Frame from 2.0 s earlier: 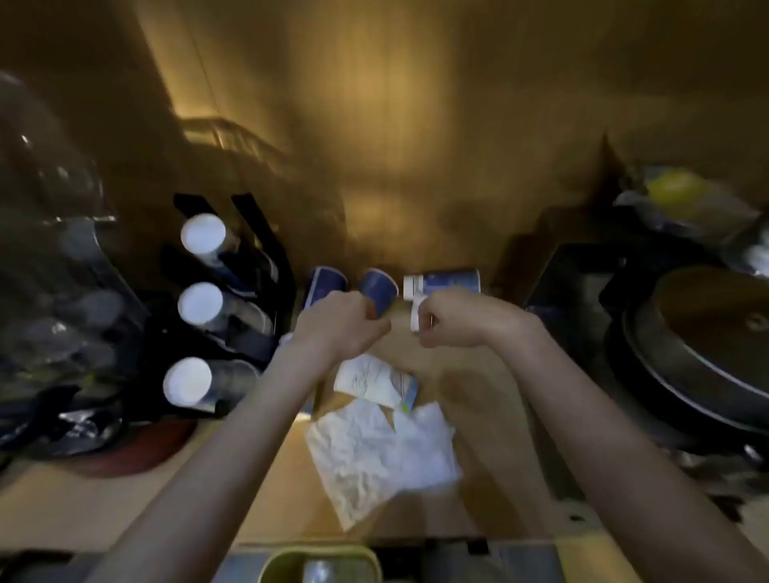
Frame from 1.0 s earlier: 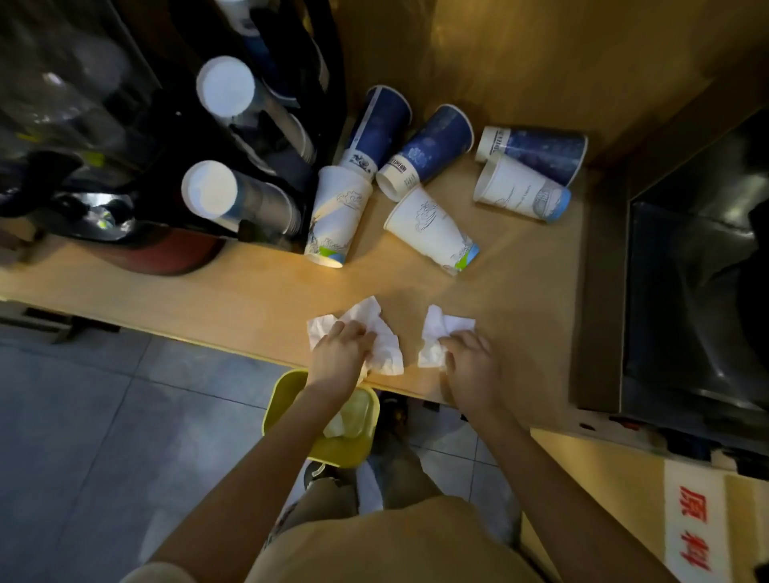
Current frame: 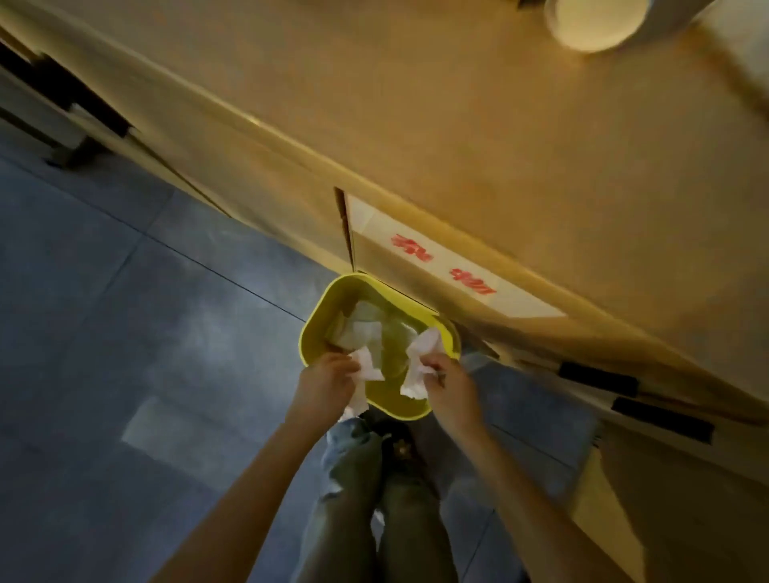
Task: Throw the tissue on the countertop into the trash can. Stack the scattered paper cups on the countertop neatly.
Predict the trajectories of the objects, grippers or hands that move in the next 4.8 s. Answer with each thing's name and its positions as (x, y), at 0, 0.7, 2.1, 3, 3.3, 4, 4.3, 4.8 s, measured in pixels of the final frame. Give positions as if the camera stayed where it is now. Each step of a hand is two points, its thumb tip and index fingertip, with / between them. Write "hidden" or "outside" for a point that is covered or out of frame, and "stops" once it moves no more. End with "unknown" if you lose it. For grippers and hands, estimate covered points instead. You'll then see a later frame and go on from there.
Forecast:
large crumpled white tissue: (361, 376) (368, 335) hidden hidden hidden hidden hidden hidden
small crumpled white tissue: (421, 362) (390, 355) hidden hidden hidden hidden hidden hidden
white paper cup: (613, 14) (613, 14) (613, 14) outside outside outside outside outside
left hand: (345, 374)/(356, 365) (371, 351)/(365, 338) outside (691, 47)/outside outside outside outside outside
right hand: (430, 375)/(419, 362) (403, 353)/(400, 341) outside outside outside outside outside outside

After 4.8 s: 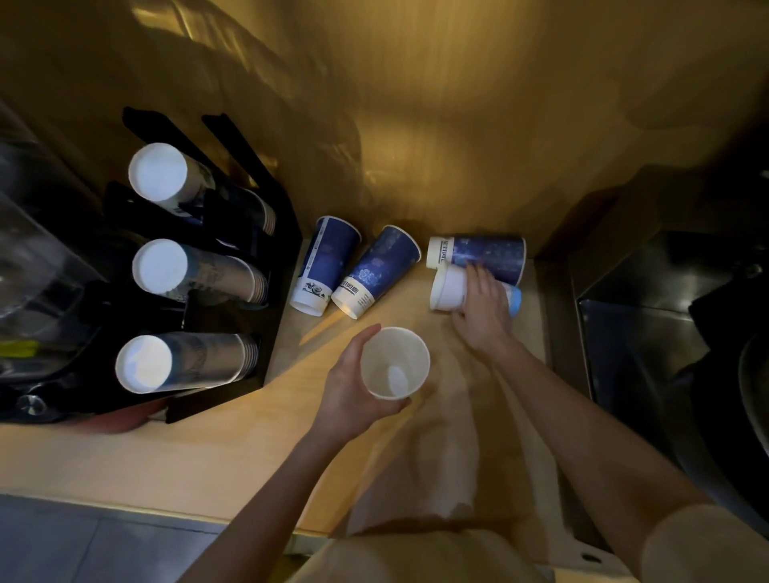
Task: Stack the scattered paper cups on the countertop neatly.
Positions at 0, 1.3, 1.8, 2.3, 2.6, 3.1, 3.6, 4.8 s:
white paper cup: (392, 375) (393, 382) (455, 348) (531, 338) (532, 342) (516, 331) stops
white paper cup with blue base: (471, 292) (395, 362) (458, 328) (534, 320) (536, 326) (543, 322) stops
blue paper cup: (326, 264) (326, 264) (326, 264) (326, 264) (326, 264) (326, 264) (333, 245) (358, 218)
blue paper cup: (377, 270) (377, 270) (377, 270) (377, 270) (377, 270) (377, 270) (378, 268) (389, 301)
left hand: (411, 402)/(381, 323) (417, 403)/(377, 334) (477, 370)/(441, 297) (545, 358)/(521, 285) (537, 371)/(523, 291) (390, 249)/(384, 247) (342, 262)/(306, 233) (396, 262)/(329, 187)
right hand: (454, 310)/(469, 261) (393, 402)/(417, 332) (451, 370)/(483, 306) (522, 352)/(564, 305) (554, 328)/(564, 317) (449, 237)/(455, 239) (366, 254)/(421, 249) (369, 314)/(415, 262)

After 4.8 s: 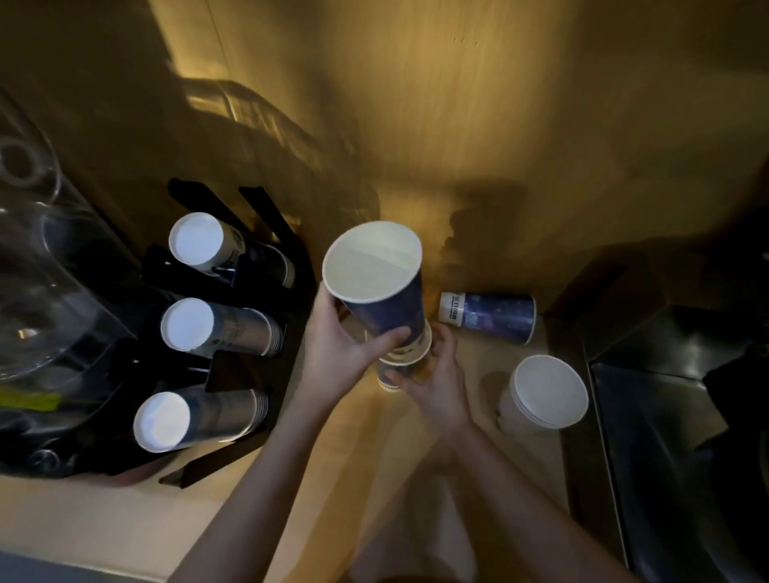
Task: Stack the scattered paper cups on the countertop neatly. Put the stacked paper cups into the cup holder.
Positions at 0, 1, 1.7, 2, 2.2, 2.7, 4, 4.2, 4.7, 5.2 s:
blue paper cup: (380, 288) (399, 334) (397, 335) (397, 336) (397, 334) (388, 345) hidden hidden hidden hidden
blue paper cup: (402, 361) (399, 367) (397, 361) (396, 359) (396, 357) (394, 367) (310, 264) (259, 195) (136, 162) (155, 177)
blue paper cup: (488, 315) (488, 315) (484, 303) (482, 298) (466, 275) (417, 301) (332, 361) (251, 315) hidden hidden
left hand: (415, 332)/(353, 258) (417, 365)/(374, 303) unknown
right hand: (383, 374)/(428, 321) (415, 363)/(422, 326) unknown

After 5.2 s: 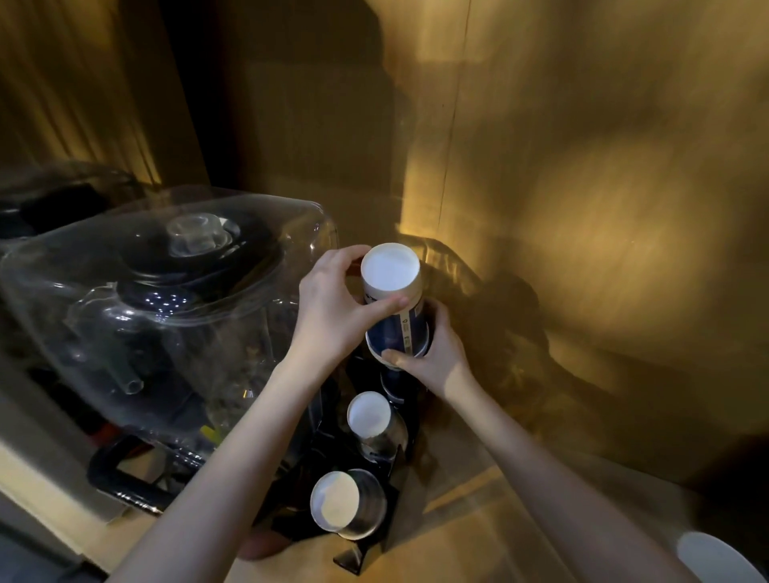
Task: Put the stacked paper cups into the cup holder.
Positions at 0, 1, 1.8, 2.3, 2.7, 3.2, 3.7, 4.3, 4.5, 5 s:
white paper cup: outside outside outside outside outside (597, 497) (462, 502) (309, 498) (310, 495) (323, 503)
white paper cup with blue base: (719, 560) (719, 560) (719, 560) (719, 560) (709, 572) (602, 570) hidden hidden hidden hidden
blue paper cup: (394, 303) (400, 337) (399, 348) stops
left hand: (406, 294)/(370, 243) (411, 350)/(386, 311) (563, 441)/(539, 409) (701, 572)/(646, 528) (680, 555)/outside (614, 578)/(574, 546) outside/(418, 498) (310, 528)/(299, 425) (311, 527)/(301, 432) (336, 525)/(324, 447)
right hand: (383, 353)/(420, 298) (407, 354)/(421, 313) (565, 429)/(564, 394) outside outside outside/(661, 567) (423, 577)/(470, 504) (298, 547)/(355, 461) (315, 532)/(356, 461) (334, 515)/(352, 463)

